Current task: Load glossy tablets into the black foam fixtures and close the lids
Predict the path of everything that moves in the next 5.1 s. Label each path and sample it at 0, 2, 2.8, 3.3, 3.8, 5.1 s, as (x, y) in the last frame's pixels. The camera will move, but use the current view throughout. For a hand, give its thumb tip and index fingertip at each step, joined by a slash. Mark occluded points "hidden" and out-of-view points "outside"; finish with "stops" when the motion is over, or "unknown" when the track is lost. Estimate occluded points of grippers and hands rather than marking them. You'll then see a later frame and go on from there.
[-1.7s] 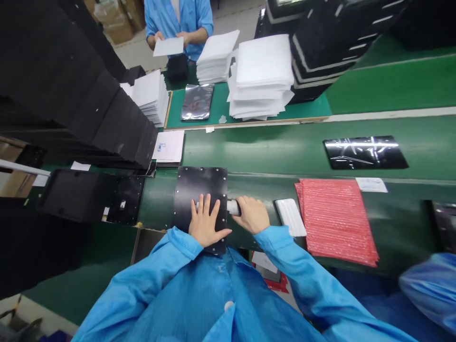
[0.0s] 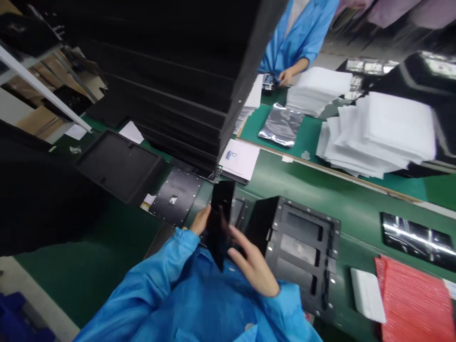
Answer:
black slotted fixture base: (299, 255) (299, 255) (299, 255) (299, 255) (299, 255) (289, 257)
glossy black tablet: (220, 224) (132, 173) stops
glossy black tablet: (418, 241) (418, 241) (368, 225) (295, 250) (293, 247) (269, 244)
right hand: (233, 249)/(228, 228) (399, 240)/(372, 232) (428, 269)/(408, 263) (339, 272)/(328, 261) (323, 267)/(324, 254) (334, 224)/(327, 215)

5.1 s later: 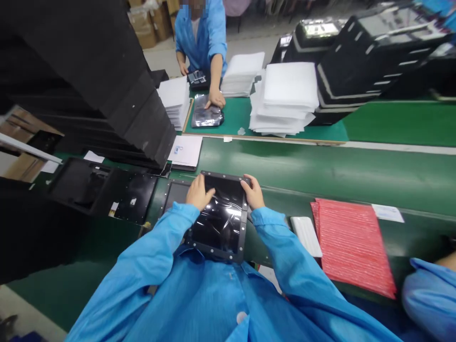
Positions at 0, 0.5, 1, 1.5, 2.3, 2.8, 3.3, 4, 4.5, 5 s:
black slotted fixture base: (218, 218) (222, 218) (222, 218) (222, 218) (222, 218) (221, 222) (224, 217) (215, 208) stops
black fixture lid with small sticker: (176, 198) (176, 198) (177, 202) (188, 208) (221, 217) (219, 215) (230, 212) (246, 210) (246, 210) hidden
black fixture lid with torn sticker: (135, 198) (135, 198) (135, 198) (135, 198) (135, 198) (135, 198) (135, 198) (144, 208) (174, 213) (218, 214)
left hand: (211, 192)/(207, 180) (209, 254)/(214, 246) (179, 221)/(182, 210) (173, 210)/(172, 202) (225, 260)/(226, 236) (190, 245)/(187, 230) (190, 240)/(185, 238) (135, 204)/(136, 207) (162, 197)/(170, 194) (199, 193)/(196, 184)
right hand: (241, 180)/(242, 175) (224, 186)/(216, 185) (214, 204)/(211, 196) (216, 254)/(206, 237) (238, 228)/(231, 222) (252, 183)/(248, 178) unknown

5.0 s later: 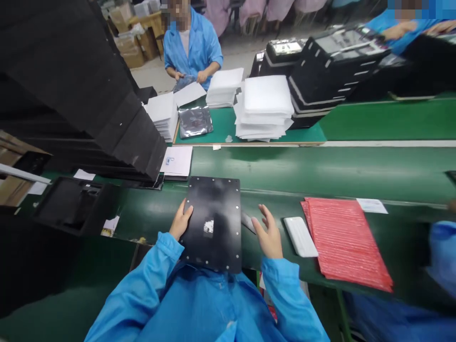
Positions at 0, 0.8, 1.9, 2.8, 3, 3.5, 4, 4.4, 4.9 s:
black fixture lid with torn sticker: (212, 224) (210, 223) (209, 222) (183, 220) (170, 215) stops
glossy black tablet: hidden hidden (214, 221) (174, 230) (119, 224) (47, 200) (65, 203) (69, 202) (74, 207)
left hand: (192, 204)/(188, 196) (200, 208)/(190, 197) (185, 209)/(189, 205) (170, 206)/(175, 207) (153, 207)/(160, 211) (76, 214)/(81, 202) (98, 203)/(102, 201) (102, 202)/(101, 197) (172, 244)/(175, 220)
right hand: (247, 218)/(254, 205) (249, 228)/(243, 222) (234, 221)/(235, 207) (210, 228)/(212, 216) (159, 226)/(167, 218) (102, 232)/(107, 227) (109, 234)/(115, 228) (128, 241)/(132, 233) (220, 239)/(214, 235)

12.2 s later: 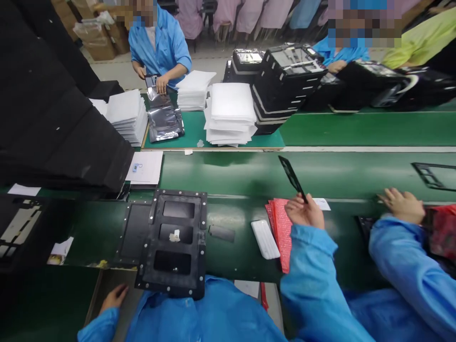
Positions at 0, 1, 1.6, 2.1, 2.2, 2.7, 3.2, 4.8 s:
black fixture lid with torn sticker: (134, 232) (134, 232) (134, 232) (134, 232) (134, 232) (134, 232) (128, 228) (181, 240)
glossy black tablet: (293, 180) (178, 232) (176, 236) (177, 235) (176, 235) (175, 237) (163, 234) hidden
right hand: (304, 190)/(293, 201) (178, 272)/(196, 284) (196, 253)/(207, 231) (198, 195)/(201, 190) (198, 194)/(200, 190) (183, 202)/(176, 199) (172, 225)/(170, 211) (224, 214)/(221, 204)

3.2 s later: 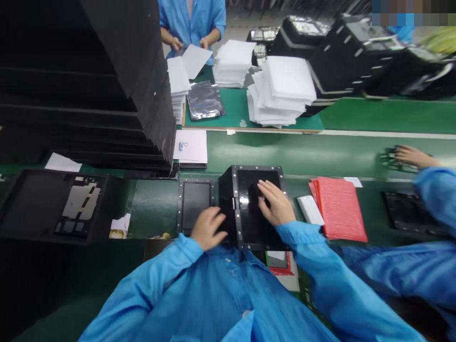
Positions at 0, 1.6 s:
black fixture lid with torn sticker: (196, 204) (260, 212)
left hand: (223, 232)/(220, 216) (246, 257)/(228, 230)
right hand: (261, 198)/(254, 186) (327, 186)/(311, 178)

